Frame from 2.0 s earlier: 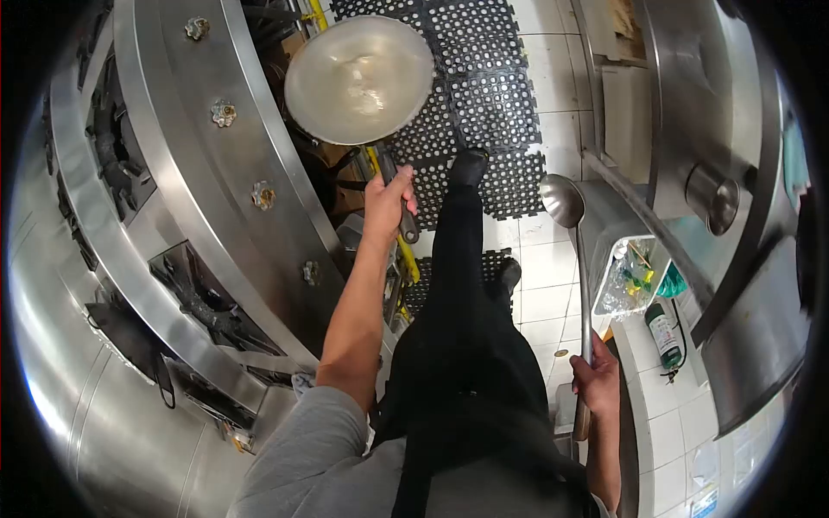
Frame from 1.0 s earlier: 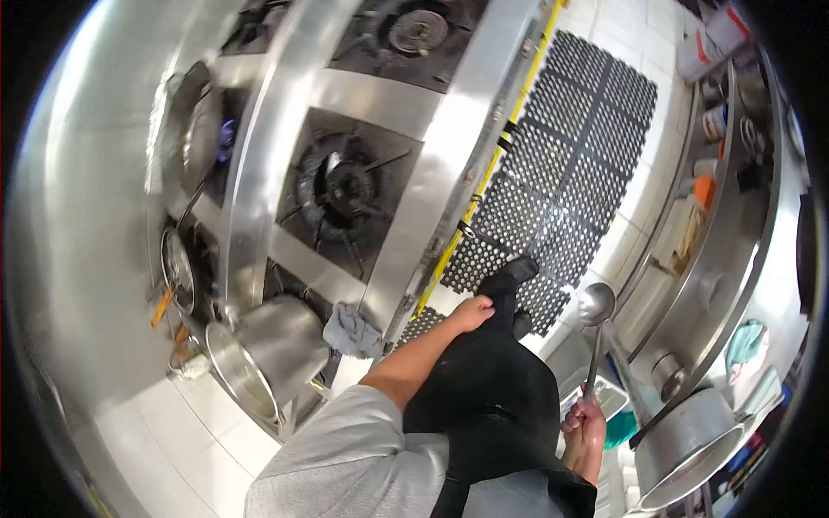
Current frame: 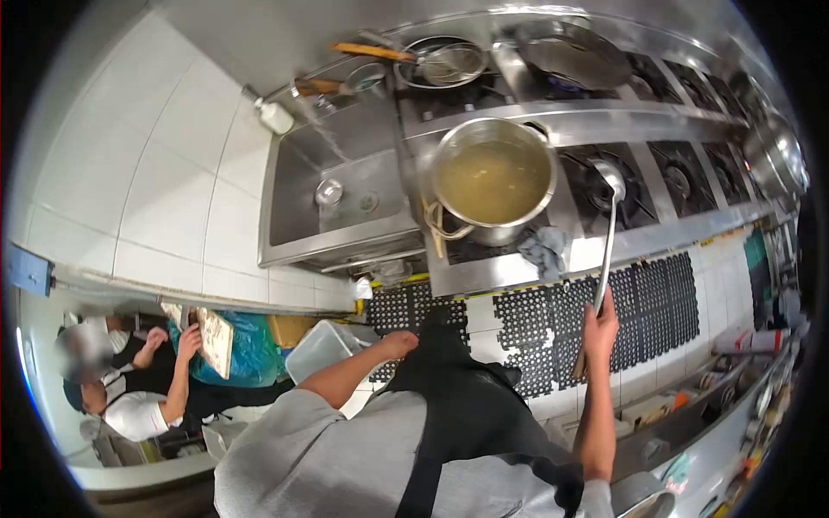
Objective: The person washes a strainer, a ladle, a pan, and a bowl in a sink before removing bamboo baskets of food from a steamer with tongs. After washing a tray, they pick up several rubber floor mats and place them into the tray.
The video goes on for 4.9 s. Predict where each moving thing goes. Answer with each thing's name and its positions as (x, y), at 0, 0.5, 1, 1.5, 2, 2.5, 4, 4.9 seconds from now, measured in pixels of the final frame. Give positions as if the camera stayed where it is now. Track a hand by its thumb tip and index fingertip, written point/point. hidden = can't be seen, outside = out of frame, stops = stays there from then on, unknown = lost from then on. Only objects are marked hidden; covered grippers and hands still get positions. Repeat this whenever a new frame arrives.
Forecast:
long steel ladle with wooden handle: (606, 259) (572, 287) (552, 142) stops
left hand: (417, 343)/(416, 343) (322, 339)/(324, 340) (299, 288)/(307, 289) (324, 206)/(325, 210) (363, 205)/(362, 201) (365, 195)/(368, 184) (339, 192)/(336, 192) (329, 220)/(333, 221)
right hand: (591, 307)/(606, 289) (560, 250)/(568, 242) (550, 329)/(566, 340) (466, 359)/(471, 363) (367, 436)/(373, 441) (336, 436)/(341, 442) (373, 178)/(368, 180) (408, 294)/(399, 297)

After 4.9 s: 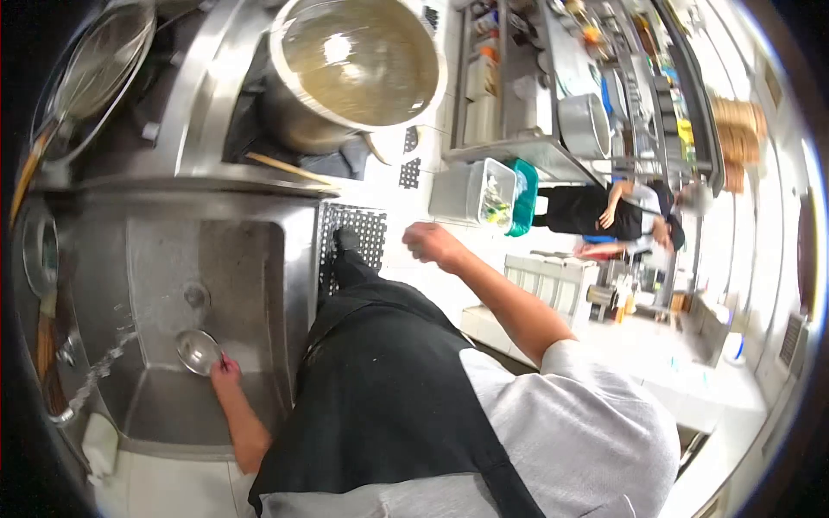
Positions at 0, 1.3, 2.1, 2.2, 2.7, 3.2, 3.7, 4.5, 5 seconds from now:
small steel bowl: (198, 351) (213, 375) (165, 350) (147, 351) (117, 328) (137, 336) (146, 326) (180, 400) (452, 230)
left hand: (217, 356)/(217, 351) (234, 387)/(232, 385) (179, 369)/(174, 364) (167, 355)/(164, 348) (113, 354)/(113, 335) (153, 336)/(157, 323) (148, 349)/(144, 347) (206, 422)/(203, 407) (434, 255)/(432, 268)
right hand: (409, 233)/(407, 245) (223, 364)/(216, 345) (127, 358)/(119, 353) (153, 355)/(147, 354) (92, 323)/(96, 331) (112, 350)/(116, 350) (73, 366)/(67, 356) (287, 330)/(265, 312) (512, 242)/(502, 220)

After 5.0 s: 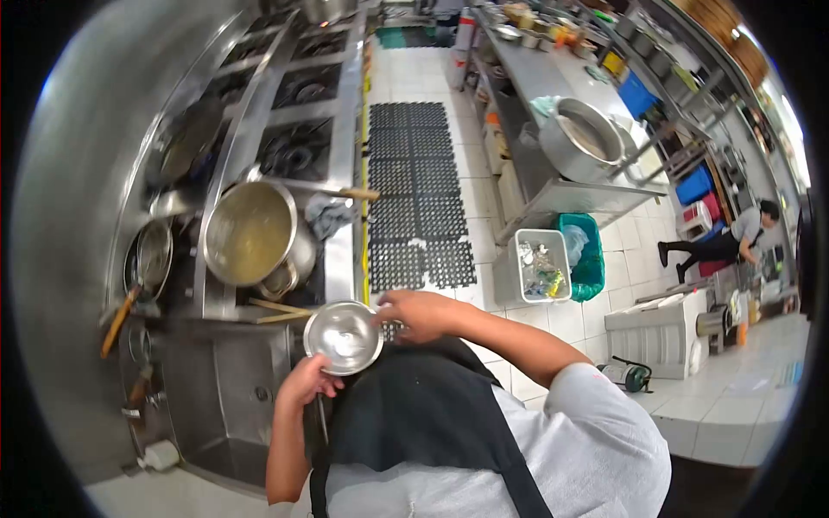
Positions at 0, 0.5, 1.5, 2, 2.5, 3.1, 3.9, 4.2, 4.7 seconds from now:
small steel bowl: (343, 338) (556, 298) (425, 108) (435, 63) (444, 44) (456, 20) (577, 71) (565, 38) (565, 38)
pink and green cloths: (544, 107) (544, 107) (544, 107) (549, 73) (522, 38) (541, 38) hidden hidden hidden
left hand: (327, 359)/(341, 370) (529, 260)/(524, 278) (416, 95)/(415, 103) (429, 50)/(431, 59) (439, 31)/(437, 34) (451, 15)/(447, 11) (427, 16)/(425, 21) (418, 22)/(418, 27) (403, 10)/(401, 15)
right hand: (400, 339)/(376, 322) (575, 304)/(550, 304) (507, 67)/(522, 71) (539, 74)/(551, 74) (510, 56)/(515, 51) (484, 22)/(480, 32) (576, 69)/(575, 74) (569, 35)/(575, 43) outside

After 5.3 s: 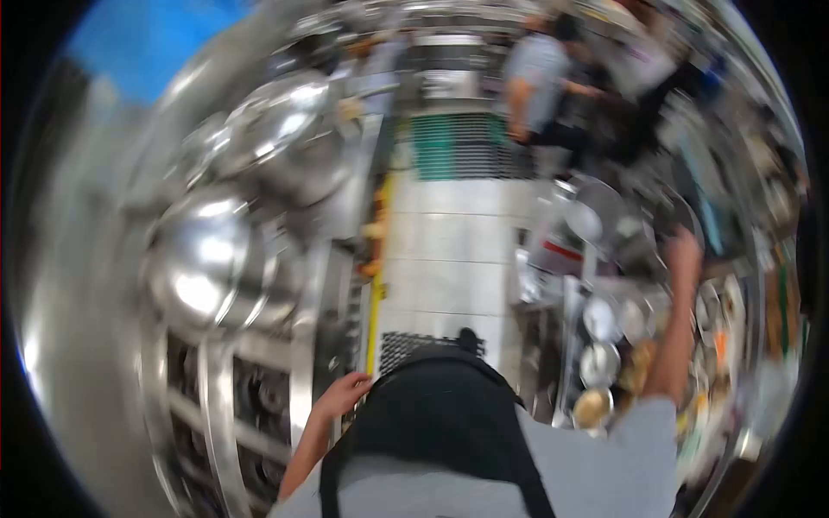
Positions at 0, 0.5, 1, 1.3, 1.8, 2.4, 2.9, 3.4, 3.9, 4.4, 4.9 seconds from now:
long metal tongs: hidden hidden (613, 245) (553, 241) (458, 224) (166, 192) (160, 207) (159, 210) (156, 206) stops
domed steel steamer lid: (205, 259) (205, 259) (200, 255) (202, 258) (168, 251) (151, 280) (157, 287) (162, 289) (149, 292) (146, 290) (142, 292)
bamboo basket of small pinkish dumplings: hidden hidden hidden hidden (204, 299) (204, 299) (204, 299) (204, 299) (204, 299) (215, 263) (211, 262)
left hand: (370, 384)/(371, 381) (326, 343)/(324, 333) (157, 237)/(153, 234) (152, 242)/(152, 237) (107, 252)/(113, 248) (94, 267)/(103, 262) (94, 271)/(103, 266) stops
right hand: (670, 238)/(675, 229) (690, 206)/(689, 198) (697, 141)/(681, 153) (587, 152)/(576, 171) (463, 155)/(455, 191) (152, 181)/(158, 192) (147, 211)/(154, 212) (146, 218)/(157, 210) (153, 224)/(156, 216) (146, 211)/(158, 216) (143, 217)/(147, 206)

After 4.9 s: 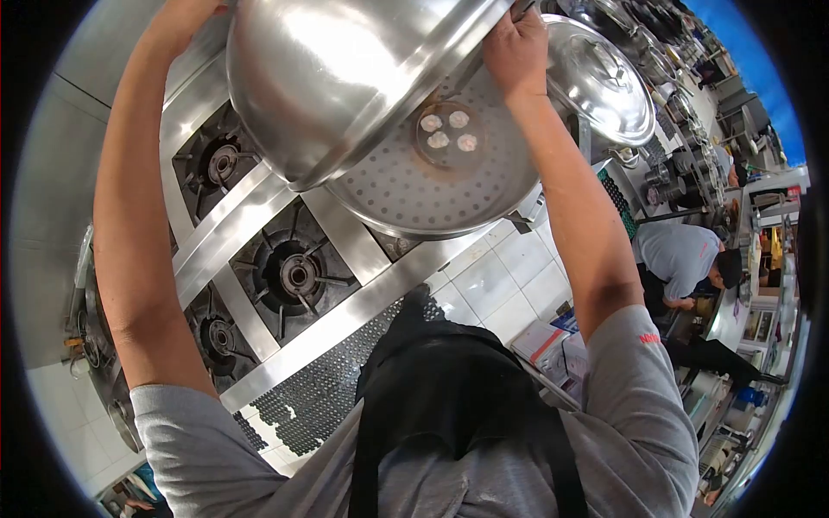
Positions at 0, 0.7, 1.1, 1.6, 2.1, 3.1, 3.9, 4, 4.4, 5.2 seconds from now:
long metal tongs: (521, 10) (521, 7) (511, 14) (498, 23) outside (739, 414) hidden hidden outside outside
domed steel steamer lid: (347, 75) (335, 75) (339, 78) (336, 78) (340, 48) (462, 145) stops
bamboo basket of small pinkish dumplings: (448, 135) (446, 132) (458, 146) (463, 148) (500, 122) (631, 392) (416, 507) (372, 507) (258, 459) (223, 451)
bamboo basket of large yellowish dumplings: hidden hidden hidden (423, 93) (449, 37) (653, 450) outside outside outside (190, 508)
left hand: outside outside outside outside outside (529, 408)/(578, 401) (307, 516)/outside outside outside (238, 515)/(227, 512)
right hand: outside outside outside/(480, 7) (450, 36)/(461, 54) outside (726, 418)/(702, 415) unknown

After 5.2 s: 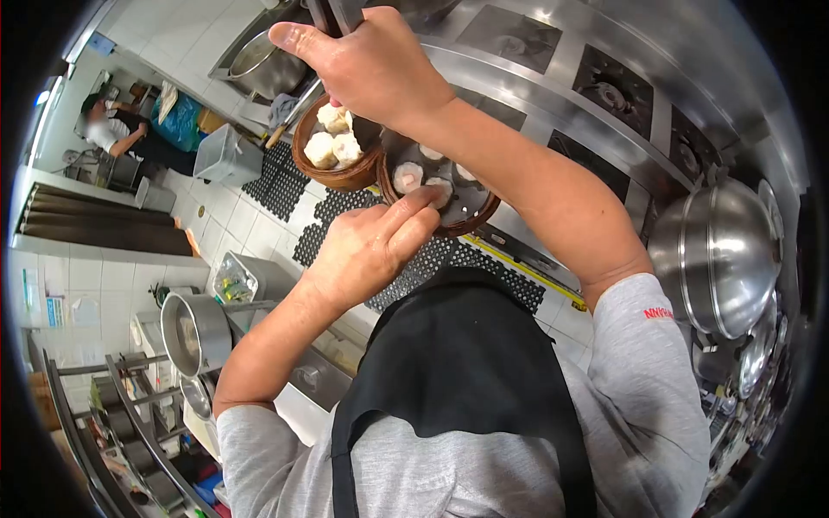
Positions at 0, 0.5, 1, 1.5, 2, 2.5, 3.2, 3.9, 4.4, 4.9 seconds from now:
long metal tongs: (345, 19) (301, 48) (177, 120) (126, 162) (120, 157) (109, 171) (108, 158) (87, 248) (97, 335) (115, 391)
bamboo basket of small pinkish dumplings: (438, 181) (407, 166) (228, 167) (157, 183) (147, 160) (129, 167) (134, 172) (107, 238) (107, 307) (118, 360)
bamboo basket of large yellowish dumplings: (337, 140) (312, 147) (183, 173) (135, 196) (126, 181) (116, 190) (128, 190) (105, 260) (112, 328) (122, 378)
left hand: (412, 235)/(426, 216) (398, 230)/(394, 182) (265, 220)/(249, 178) (195, 221)/(180, 187) (172, 180)/(158, 162) (152, 175)/(145, 163) (167, 255)/(170, 258) (227, 243)/(231, 245) (195, 303)/(198, 304) (188, 283)/(191, 281)
right hand: (283, 37)/(326, 72) (260, 63)/(294, 90) (147, 125)/(167, 135) (111, 166)/(128, 172) (104, 165)/(119, 166) (99, 180)/(109, 179) (114, 171)/(118, 169) (96, 258)/(99, 253) (105, 335)/(107, 329) (120, 388)/(121, 381)

